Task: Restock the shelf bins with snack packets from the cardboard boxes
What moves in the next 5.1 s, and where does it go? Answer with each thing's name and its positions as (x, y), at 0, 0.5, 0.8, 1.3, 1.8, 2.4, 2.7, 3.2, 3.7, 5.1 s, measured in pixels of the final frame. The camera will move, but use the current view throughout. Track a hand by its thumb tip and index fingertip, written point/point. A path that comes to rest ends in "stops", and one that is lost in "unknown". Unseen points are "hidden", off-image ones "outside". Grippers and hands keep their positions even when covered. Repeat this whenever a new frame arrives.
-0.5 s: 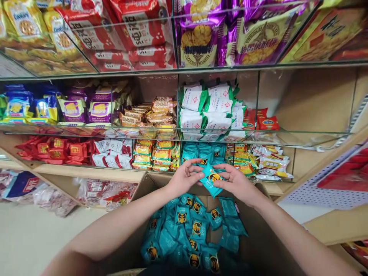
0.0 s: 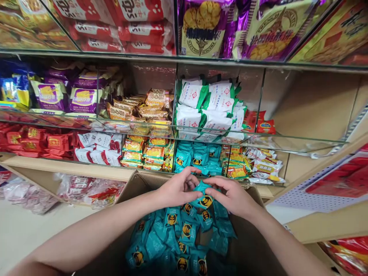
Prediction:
teal snack packet: (205, 219) (205, 219) (205, 219) (205, 219) (205, 219) (204, 221) (203, 222) (200, 182) (198, 187) hidden
left hand: (200, 193)/(202, 175) (204, 165)/(206, 153) (201, 164)/(204, 153) (201, 165)/(203, 152) (201, 165)/(204, 152) (185, 190)/(191, 190) (182, 182)/(189, 183) (192, 187)/(194, 168) (194, 193)/(196, 168) (199, 162)/(202, 151)
right hand: (210, 188)/(205, 180) (215, 158)/(210, 155) (212, 157)/(210, 156) (213, 151)/(211, 153) (215, 151)/(215, 152) (203, 216)/(200, 217) (209, 221)/(201, 215) (196, 195)/(196, 183) (200, 191)/(199, 181) (214, 154)/(212, 155)

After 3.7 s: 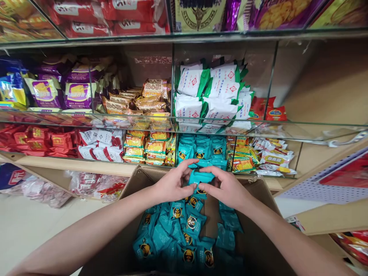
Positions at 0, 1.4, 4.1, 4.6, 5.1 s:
left hand: (197, 186)/(199, 160) (202, 154)/(205, 143) (170, 207)/(173, 199) unknown
right hand: (203, 184)/(202, 173) (217, 146)/(216, 147) unknown

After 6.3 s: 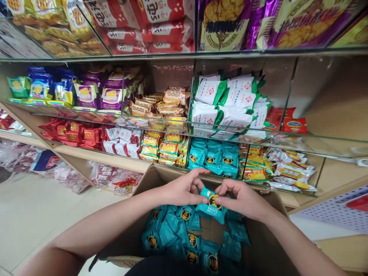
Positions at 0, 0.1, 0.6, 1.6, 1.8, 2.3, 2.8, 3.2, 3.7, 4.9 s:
teal snack packet: (212, 205) (208, 202) (214, 156) (216, 163) hidden hidden hidden hidden hidden hidden
teal snack packet: hidden hidden hidden hidden hidden (199, 209) (199, 201) (202, 188) (206, 181) hidden
left hand: (209, 205)/(212, 174) (209, 200)/(214, 173) (202, 156)/(205, 146) (211, 167)/(215, 156) (209, 202)/(207, 200) (193, 227)/(199, 216) (202, 209)/(209, 192) (202, 181)/(202, 171) (203, 186)/(200, 173) (212, 161)/(220, 149)
right hand: (214, 199)/(220, 199) (214, 205)/(220, 201) (217, 157)/(221, 155) (220, 169)/(221, 171) (213, 209)/(215, 211) (210, 219)/(198, 211) (200, 203)/(203, 197) (206, 184)/(206, 182) (209, 183)/(208, 172) (233, 152)/(227, 153)

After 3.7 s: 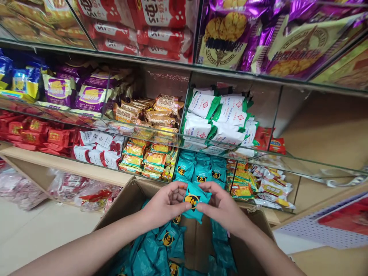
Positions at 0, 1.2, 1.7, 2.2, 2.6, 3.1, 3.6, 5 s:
teal snack packet: (223, 253) (223, 253) (218, 247) (211, 239) (205, 232) (203, 219) (209, 201) (213, 182)
left hand: (191, 209)/(189, 192) (201, 177)/(209, 164) unknown
right hand: (198, 205)/(198, 191) (223, 168)/(217, 169) unknown

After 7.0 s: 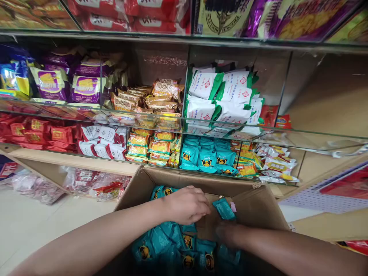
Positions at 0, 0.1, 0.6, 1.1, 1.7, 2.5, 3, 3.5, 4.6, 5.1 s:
teal snack packet: (229, 253) (229, 254) (203, 194) (206, 184) (208, 187) (222, 157) (219, 158) (224, 160) hidden hidden
teal snack packet: (224, 209) (224, 209) (224, 209) (224, 209) (224, 209) (224, 209) (224, 209) (224, 209) hidden (218, 223)
left hand: (203, 216)/(210, 216) (202, 211)/(209, 212) (209, 199)/(208, 173) (204, 176)/(208, 184) (208, 196)/(211, 174) (208, 157)/(207, 155) (207, 157)/(207, 154) (211, 158)/(211, 152) (209, 198)/(216, 196) (203, 201)/(212, 201)
right hand: (221, 258)/(224, 254) (227, 262)/(227, 250) (211, 191)/(216, 193) (216, 186)/(213, 180) (212, 191)/(213, 173) (228, 151)/(221, 154) (223, 154)/(214, 152) (226, 157)/(221, 152) (224, 226)/(220, 220) (221, 225)/(216, 219)

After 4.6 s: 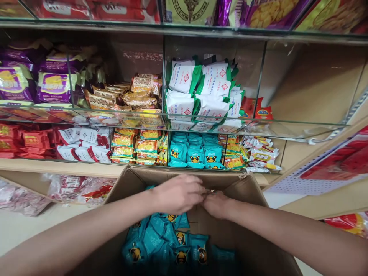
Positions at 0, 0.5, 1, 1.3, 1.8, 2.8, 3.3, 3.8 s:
teal snack packet: hidden (208, 217) (192, 182) (189, 184) (191, 178) hidden hidden hidden
left hand: (195, 194)/(202, 192) (188, 199)/(198, 197) (189, 181)/(191, 166) (185, 173)/(190, 169) (189, 184)/(183, 163) (184, 185)/(188, 180) (183, 187)/(188, 182) (183, 218)/(189, 209)
right hand: (213, 220)/(209, 214) (211, 219)/(206, 214) (193, 180)/(194, 176) (200, 184)/(194, 179) (193, 183)/(197, 167) (184, 131)/(186, 122) unknown

